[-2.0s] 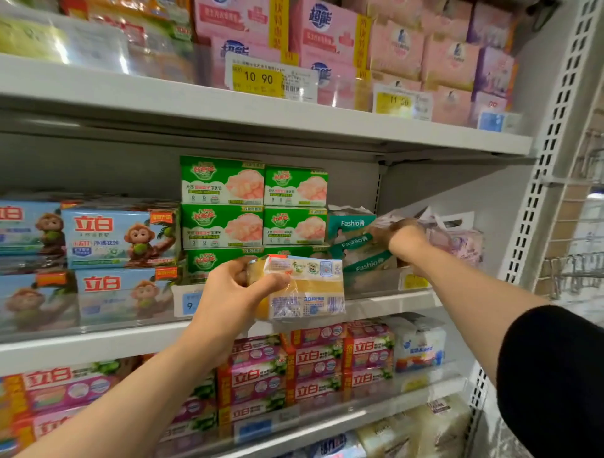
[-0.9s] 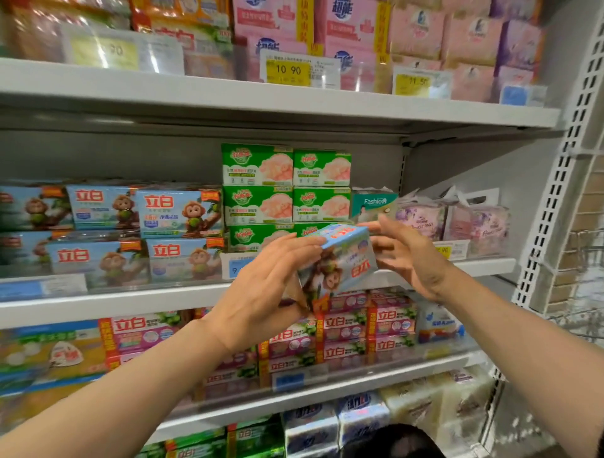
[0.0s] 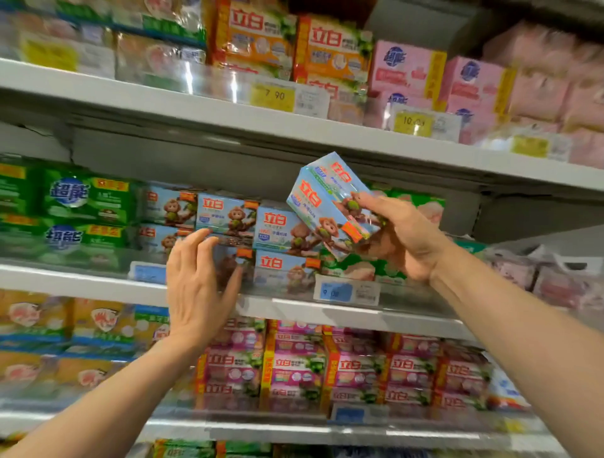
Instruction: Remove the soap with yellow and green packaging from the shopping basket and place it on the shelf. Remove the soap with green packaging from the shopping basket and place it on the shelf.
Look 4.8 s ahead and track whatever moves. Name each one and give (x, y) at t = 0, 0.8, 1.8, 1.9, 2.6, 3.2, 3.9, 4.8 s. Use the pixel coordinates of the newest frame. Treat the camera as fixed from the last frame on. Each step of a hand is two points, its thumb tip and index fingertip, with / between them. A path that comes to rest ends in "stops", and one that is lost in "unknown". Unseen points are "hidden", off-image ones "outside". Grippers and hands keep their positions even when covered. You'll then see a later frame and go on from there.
blue soap pack with monkey picture: (334, 205) (202, 214) (142, 219) (139, 228) (135, 248) (144, 246) hidden hidden
left hand: (237, 266)/(213, 242) (159, 275)/(151, 257) (91, 267)/(73, 239) (87, 269)/(71, 239) (90, 273)/(81, 242) (146, 285)/(130, 238) outside unknown
right hand: (352, 198)/(338, 205) (227, 192)/(224, 193) (145, 223)/(149, 199) (144, 227)/(145, 205) (144, 239)/(149, 223) (183, 247)/(189, 231) outside unknown

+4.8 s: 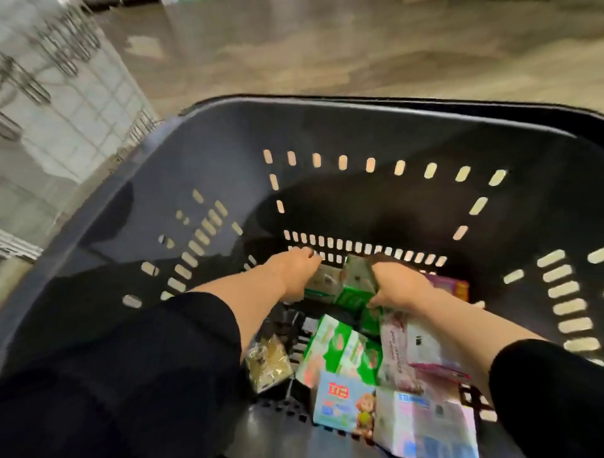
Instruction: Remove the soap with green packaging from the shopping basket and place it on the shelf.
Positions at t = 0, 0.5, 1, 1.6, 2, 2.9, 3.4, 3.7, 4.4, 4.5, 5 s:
teal and yellow Fashio soap box: (323, 282) (325, 279) (293, 234) outside hidden hidden hidden hidden hidden hidden hidden
green soap box with pink flower: (357, 282) (360, 277) (352, 249) (27, 155) hidden hidden hidden hidden hidden hidden hidden
left hand: (303, 290)/(314, 257) (313, 291)/(314, 260) (296, 243)/(279, 208) outside unknown
right hand: (366, 302)/(370, 277) (367, 299)/(368, 276) (348, 238)/(353, 214) outside unknown

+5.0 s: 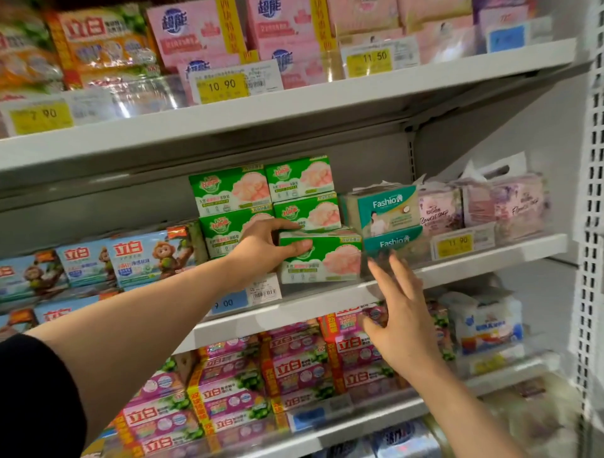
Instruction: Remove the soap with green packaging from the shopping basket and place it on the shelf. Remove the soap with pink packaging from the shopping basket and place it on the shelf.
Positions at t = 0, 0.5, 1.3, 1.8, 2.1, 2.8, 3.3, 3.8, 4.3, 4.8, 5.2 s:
bright pink soap pack with white and blue back: hidden hidden hidden hidden hidden hidden hidden hidden hidden outside (365, 266)
pale pink floral soap pack: hidden hidden hidden hidden hidden hidden hidden hidden hidden outside (563, 281)
left hand: (316, 242)/(302, 225) (295, 245)/(303, 242) outside unknown

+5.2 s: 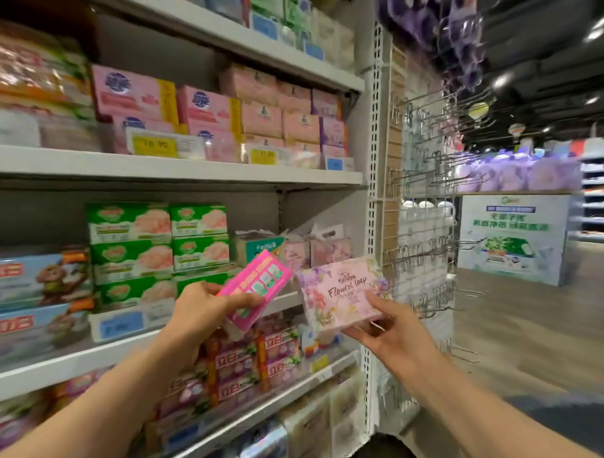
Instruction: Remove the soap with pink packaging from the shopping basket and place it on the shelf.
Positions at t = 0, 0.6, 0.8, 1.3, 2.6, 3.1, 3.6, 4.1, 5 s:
bright pink soap pack with white and blue back: (255, 289) (254, 283) (251, 285) (251, 283) (251, 287) (255, 287) (226, 283) (132, 391) (176, 365)
pale pink floral soap pack: (344, 294) (322, 253) (318, 248) (308, 247) (305, 249) (303, 259) stops
left hand: (266, 301)/(245, 301) (257, 292)/(239, 288) (255, 290)/(230, 278) (256, 289)/(225, 272) (256, 292)/(224, 272) (267, 296)/(227, 273) (234, 303)/(206, 262) (130, 422)/(109, 371) (168, 387)/(161, 353)
right hand: (360, 301)/(356, 297) (336, 263)/(343, 240) (328, 257)/(337, 240) (307, 258)/(321, 241) (289, 259)/(306, 230) (298, 270)/(310, 250) (296, 270)/(310, 248) (230, 349)/(241, 319) (228, 392)/(237, 368)

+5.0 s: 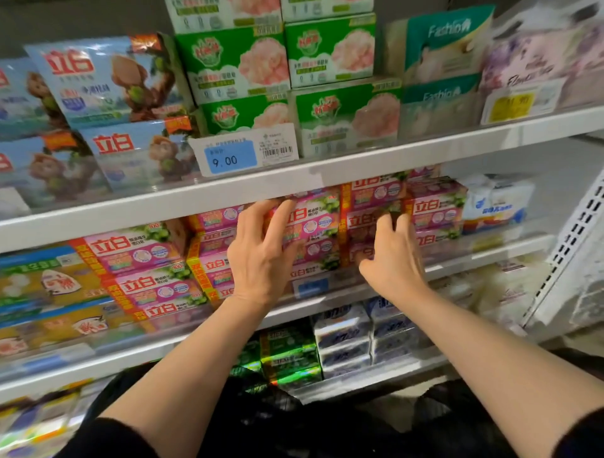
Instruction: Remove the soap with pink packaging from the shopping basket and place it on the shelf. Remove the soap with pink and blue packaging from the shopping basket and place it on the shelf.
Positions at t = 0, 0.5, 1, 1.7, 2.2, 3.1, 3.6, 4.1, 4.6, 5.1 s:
left hand: (297, 239)/(285, 199) (298, 229)/(248, 210) (298, 212)/(262, 218) (392, 291)/(366, 250) unknown
right hand: (365, 256)/(377, 232) (353, 250)/(375, 235) (352, 247)/(375, 234) (408, 266)/(426, 232) unknown

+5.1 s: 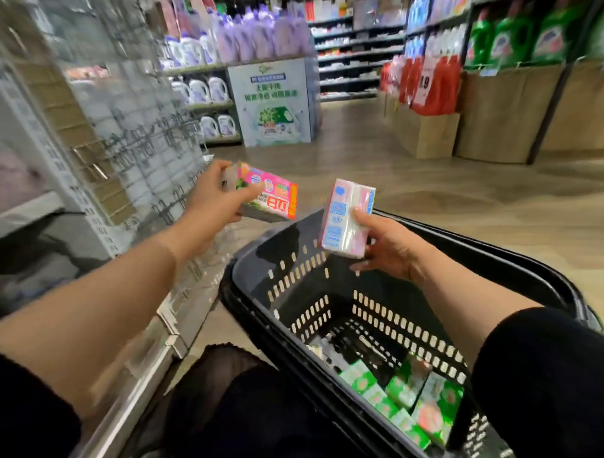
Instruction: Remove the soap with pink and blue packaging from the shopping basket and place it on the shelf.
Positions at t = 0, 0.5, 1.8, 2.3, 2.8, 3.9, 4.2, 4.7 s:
bright pink soap pack with white and blue back: (263, 193) outside hidden hidden hidden hidden hidden hidden
bright pink soap pack with white and blue back: (347, 218) outside outside outside outside outside outside outside
left hand: (261, 184)/(240, 169) outside unknown
right hand: (350, 214)/(341, 222) outside outside outside outside outside outside outside

